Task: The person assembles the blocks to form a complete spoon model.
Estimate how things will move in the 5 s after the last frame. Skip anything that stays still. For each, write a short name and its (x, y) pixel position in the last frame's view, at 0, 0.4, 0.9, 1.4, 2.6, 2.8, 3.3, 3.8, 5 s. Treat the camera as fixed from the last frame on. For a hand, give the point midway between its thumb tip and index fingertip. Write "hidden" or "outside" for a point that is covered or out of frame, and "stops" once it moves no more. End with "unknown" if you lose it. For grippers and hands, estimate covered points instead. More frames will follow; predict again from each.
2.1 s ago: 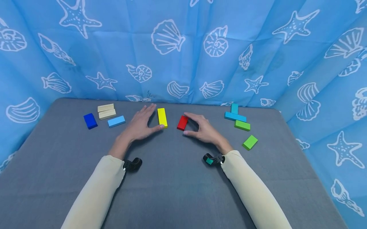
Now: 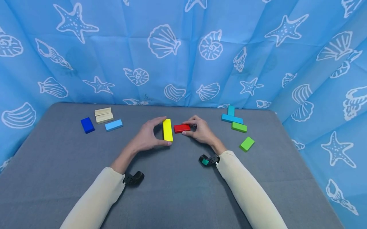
yellow block: (167, 130) (178, 151) (179, 157) stops
red block: (182, 128) (182, 128) (182, 128) (182, 128) (182, 127) (181, 126) (179, 138) stops
left hand: (172, 130) (183, 150) (183, 157) (183, 158) (182, 155) stops
right hand: (186, 128) (186, 128) (186, 128) (187, 128) (186, 128) (186, 127) (184, 138) (184, 140) (188, 136)

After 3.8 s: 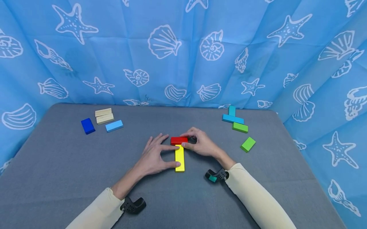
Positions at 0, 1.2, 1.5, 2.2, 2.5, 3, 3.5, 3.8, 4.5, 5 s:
green block: (248, 144) (248, 144) (248, 144) (248, 144) (249, 143) (243, 143) (224, 151) (205, 162) (181, 182) (182, 182)
right hand: (185, 141) (189, 137) (203, 135) (249, 139) (248, 141) (244, 141) (223, 151) (203, 162) (179, 184) (179, 184)

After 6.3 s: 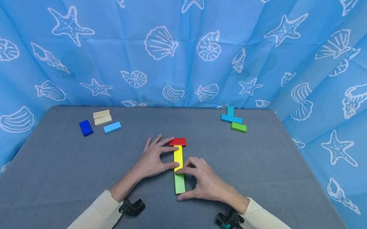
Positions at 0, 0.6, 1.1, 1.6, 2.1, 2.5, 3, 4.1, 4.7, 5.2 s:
green block: (239, 127) (239, 127) (239, 127) (239, 127) (237, 131) (237, 130) (237, 130) (193, 169) (182, 198) (182, 207)
right hand: (179, 186) (211, 145) (241, 129) (241, 129) (239, 132) (241, 130) (242, 130) (195, 170) (183, 198) (181, 207)

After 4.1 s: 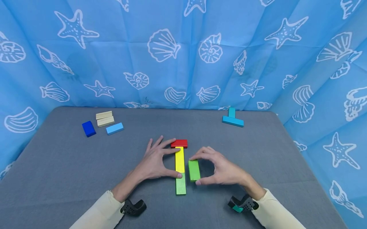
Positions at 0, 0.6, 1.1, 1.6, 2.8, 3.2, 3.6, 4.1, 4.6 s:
green block: (194, 170) (183, 199) (183, 208) stops
right hand: (196, 171) (184, 199) (182, 208) (182, 209) (207, 160) (236, 127) (243, 124) stops

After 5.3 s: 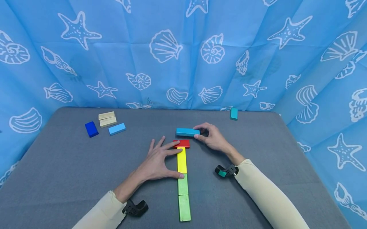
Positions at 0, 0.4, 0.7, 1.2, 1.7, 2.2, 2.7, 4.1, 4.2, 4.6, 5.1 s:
long cyan-blue block: (188, 132) (180, 136) stops
teal block: (234, 114) (234, 114) (234, 114) (234, 114) (234, 113) (229, 116) (194, 124) (191, 126) stops
right hand: (198, 133) (190, 136) (190, 136) (209, 124) (239, 112) (233, 115) (199, 124) (192, 137) (191, 141) (189, 153) (189, 153)

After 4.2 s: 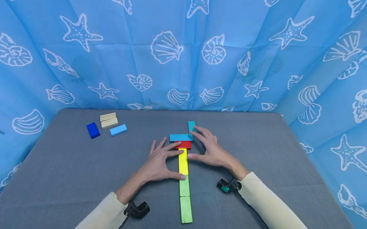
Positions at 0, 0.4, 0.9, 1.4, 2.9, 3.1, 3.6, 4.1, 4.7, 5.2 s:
light blue block: (119, 130) (119, 130) (119, 130) (119, 130) (140, 132) (152, 132) (169, 126) stops
left hand: (188, 163) (188, 163) (188, 163) (157, 134) (142, 133) (154, 133) (172, 127) (172, 127) (161, 124) (105, 121)
right hand: (192, 143) (190, 154) stops

